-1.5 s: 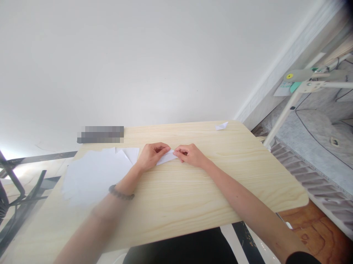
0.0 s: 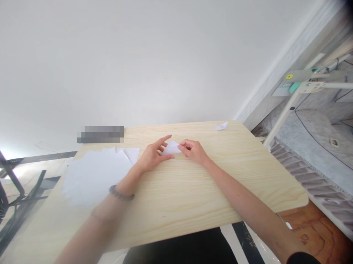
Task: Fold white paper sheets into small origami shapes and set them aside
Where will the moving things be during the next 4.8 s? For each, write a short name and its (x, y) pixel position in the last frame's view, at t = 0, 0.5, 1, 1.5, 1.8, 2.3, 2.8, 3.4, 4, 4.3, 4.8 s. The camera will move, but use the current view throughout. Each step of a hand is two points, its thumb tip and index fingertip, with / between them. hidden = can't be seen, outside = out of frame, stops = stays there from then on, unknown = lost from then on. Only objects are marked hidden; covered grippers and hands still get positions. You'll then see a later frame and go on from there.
folded white origami paper: (172, 148) (173, 146) (174, 145) (176, 151) (173, 153) (170, 158) stops
left hand: (174, 156)/(171, 138) (173, 154)/(170, 140) (174, 155)/(170, 140) (168, 143)/(173, 149) (171, 144)/(172, 156) (170, 146)/(171, 154) (170, 148)/(172, 154) (170, 150)/(173, 149) stops
right hand: (180, 147)/(180, 150) (179, 150)/(176, 150) (179, 150)/(178, 152) (178, 153)/(181, 154) (176, 153)/(179, 157) (176, 154)/(179, 155) (180, 156)/(175, 156) (176, 152)/(177, 157) (176, 155)/(179, 158) stops

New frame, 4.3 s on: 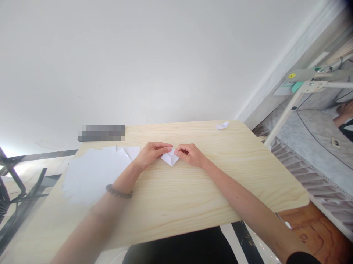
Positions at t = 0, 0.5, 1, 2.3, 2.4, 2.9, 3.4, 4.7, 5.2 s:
left hand: (171, 149)/(173, 147) (170, 149)/(172, 149) (170, 149)/(173, 145) (171, 149)/(172, 145) (172, 152)/(173, 148) (172, 156)/(169, 150) (168, 152)/(168, 153) (168, 152)/(166, 149) (172, 154)/(168, 149)
right hand: (176, 153)/(180, 158) (177, 152)/(181, 157) (177, 152)/(181, 158) (178, 147)/(180, 153) (178, 147)/(180, 151) (178, 149)/(172, 145) (177, 149)/(172, 146) (178, 150)/(173, 146) (178, 150)/(174, 148)

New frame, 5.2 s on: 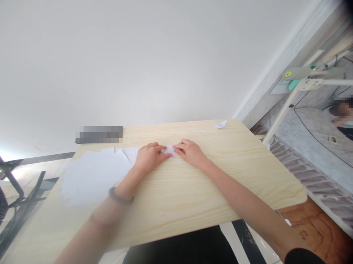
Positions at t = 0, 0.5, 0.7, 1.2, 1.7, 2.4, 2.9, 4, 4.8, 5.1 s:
left hand: (170, 154)/(166, 149) (171, 155)/(166, 149) (171, 155)/(165, 151) (171, 154)/(164, 150) (169, 154)/(165, 149) (168, 153)/(163, 147) (170, 153)/(166, 146) (170, 155)/(170, 150) (166, 148)/(167, 145) (168, 150)/(167, 148)

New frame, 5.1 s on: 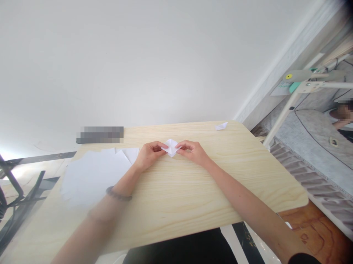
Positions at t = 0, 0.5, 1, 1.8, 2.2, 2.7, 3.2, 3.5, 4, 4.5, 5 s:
folded white origami paper: (172, 148) (173, 149) (171, 150) (174, 150) (173, 150) (173, 153) (171, 152) (171, 152) (171, 154) stops
right hand: (179, 151)/(176, 149) (179, 152)/(178, 148) (178, 156)/(178, 153) (178, 149)/(179, 150) (178, 149)/(180, 150) (178, 150)/(178, 152) (178, 150)/(179, 151) (177, 150)/(180, 148) (177, 151)/(179, 149) (175, 152)/(176, 156) (177, 152)/(178, 158)

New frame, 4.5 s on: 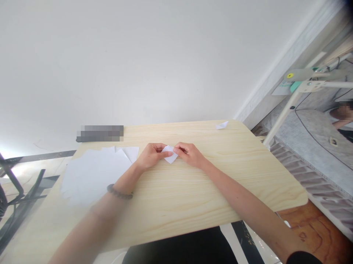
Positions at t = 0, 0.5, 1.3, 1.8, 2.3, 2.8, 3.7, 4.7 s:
folded white origami paper: (170, 154) (169, 153) (168, 155) (173, 149) (173, 147) (173, 147) (171, 151) (169, 154)
left hand: (171, 154)/(172, 152) (171, 152)/(171, 150) (168, 148)/(171, 152) (170, 149)/(174, 149) (170, 147)/(172, 150) (169, 147)/(169, 152) (173, 151)/(173, 151) (171, 150)/(171, 151)
right hand: (175, 151)/(176, 155) (177, 151)/(178, 157) (177, 152)/(180, 158) (181, 147)/(184, 153) (181, 146)/(184, 152) (181, 146)/(184, 152) (178, 149)/(180, 155) (177, 153)/(178, 157)

